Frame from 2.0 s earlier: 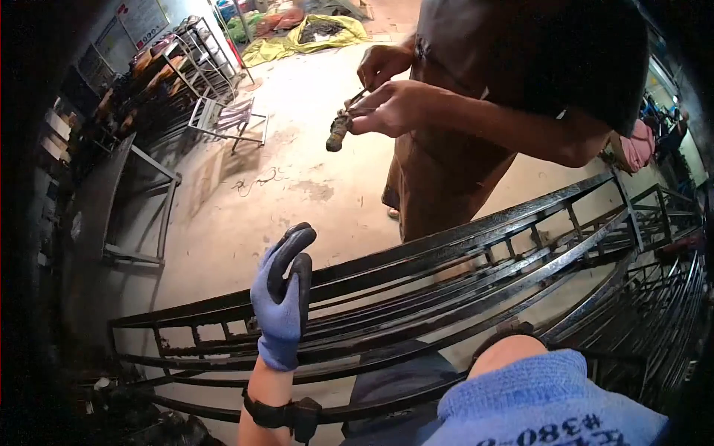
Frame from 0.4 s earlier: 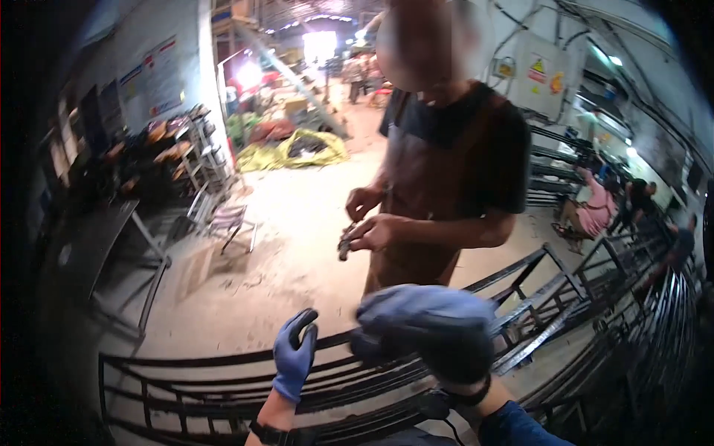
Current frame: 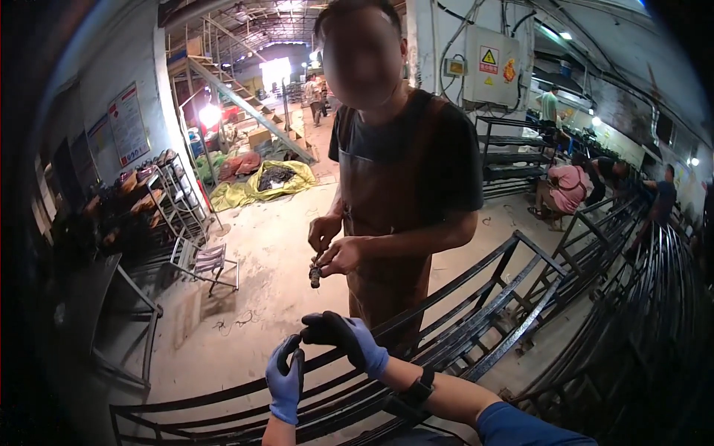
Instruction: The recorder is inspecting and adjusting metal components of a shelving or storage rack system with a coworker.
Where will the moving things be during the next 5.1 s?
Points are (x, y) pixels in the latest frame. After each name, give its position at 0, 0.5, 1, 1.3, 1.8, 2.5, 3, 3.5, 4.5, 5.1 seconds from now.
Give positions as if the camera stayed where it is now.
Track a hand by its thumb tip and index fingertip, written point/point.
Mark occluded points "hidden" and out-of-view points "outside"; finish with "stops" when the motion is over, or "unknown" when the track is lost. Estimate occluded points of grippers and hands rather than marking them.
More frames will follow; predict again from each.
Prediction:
left hand: (299, 352)/(295, 340) (295, 353)/(292, 341) (288, 350)/(284, 337) (286, 352)/(283, 339) (284, 353)/(282, 346) (287, 360)/(284, 356) (286, 360)/(286, 349) (284, 363)/(284, 356) (321, 367)/(315, 356) (327, 373)/(323, 354)
right hand: (329, 312)/(308, 319) (318, 318)/(297, 327) (305, 329)/(291, 331) (304, 331)/(291, 335) (300, 331)/(289, 334) (301, 335)/(286, 342) (307, 334)/(287, 335) (303, 348)/(284, 347) (310, 356)/(294, 344) (318, 361)/(304, 360)

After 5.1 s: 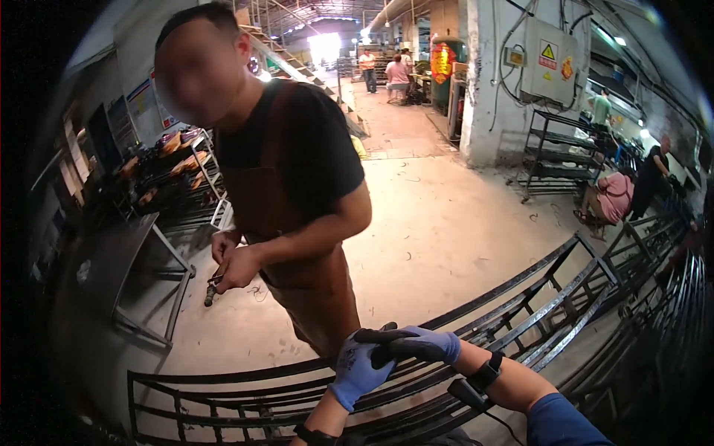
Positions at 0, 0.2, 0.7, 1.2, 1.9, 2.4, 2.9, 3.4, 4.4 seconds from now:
left hand: (397, 357)/(396, 336) (394, 359)/(392, 338) (385, 360)/(380, 342) (386, 358)/(382, 334) (384, 360)/(385, 335) (383, 358)/(384, 338) (381, 359)/(380, 336) (385, 359)/(379, 338) (391, 359)/(390, 335)
right hand: (391, 344)/(371, 341) (392, 346)/(367, 344) (387, 347)/(365, 345) (382, 342)/(361, 345) (377, 349)/(354, 344) (366, 340)/(357, 348) (365, 339)/(364, 352) (364, 342)/(364, 358) (361, 338)/(355, 349)

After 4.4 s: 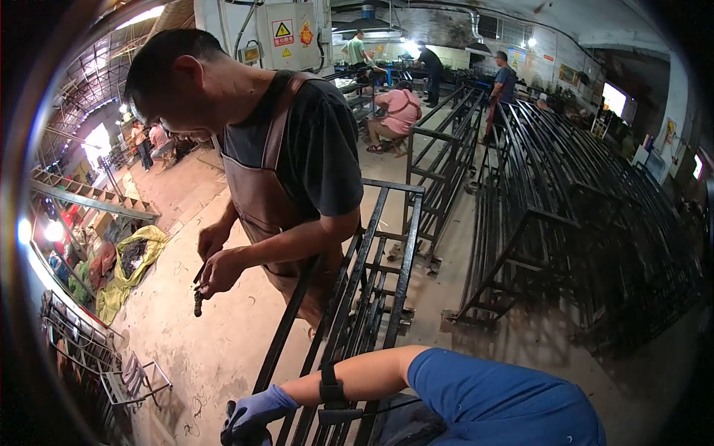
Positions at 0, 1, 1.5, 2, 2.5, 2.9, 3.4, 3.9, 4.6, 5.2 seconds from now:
left hand: (265, 428)/(245, 411) (268, 431)/(246, 417) (264, 430)/(245, 415) (264, 428)/(244, 413) (272, 429)/(254, 412) (273, 427)/(246, 406) (272, 424)/(250, 408) (263, 430)/(226, 408) (269, 430)/(232, 406) (268, 428)/(235, 406)
right hand: (231, 430)/(240, 439) (235, 434)/(252, 435) (233, 427)/(245, 433) (234, 429)/(241, 435) (242, 428)/(246, 438) (244, 426)/(245, 434) (226, 443)/(190, 426) unknown

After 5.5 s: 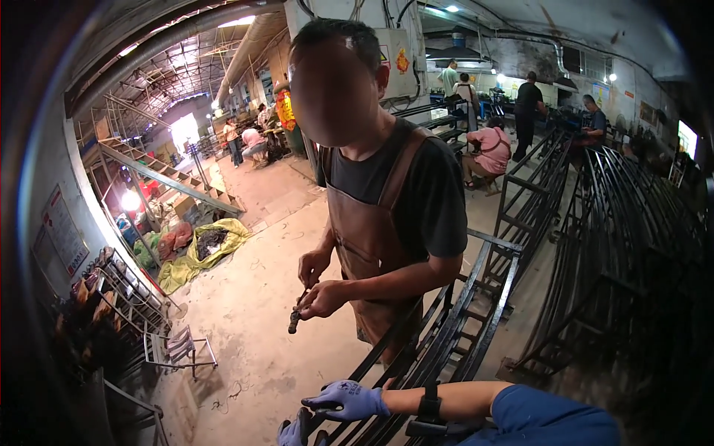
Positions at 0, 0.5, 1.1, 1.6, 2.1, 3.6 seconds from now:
left hand: (322, 433)/(302, 410) (322, 434)/(303, 412) (314, 432)/(302, 418) (323, 419)/(312, 409) (328, 420)/(307, 398) (329, 419)/(301, 390)

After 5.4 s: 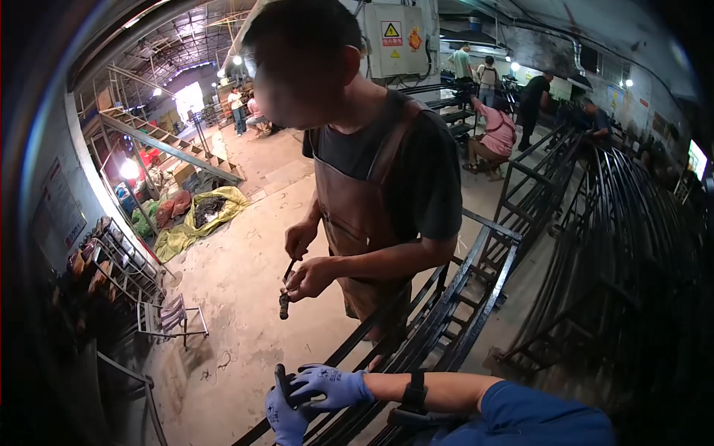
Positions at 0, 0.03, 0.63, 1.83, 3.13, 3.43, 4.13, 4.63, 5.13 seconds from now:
left hand: (308, 395)/(277, 367) (309, 394)/(276, 367) (304, 396)/(300, 386) (292, 395)/(293, 388) (297, 394)/(293, 395) (299, 393)/(298, 384) (294, 398)/(288, 371) (303, 393)/(286, 369) (306, 400)/(284, 367)

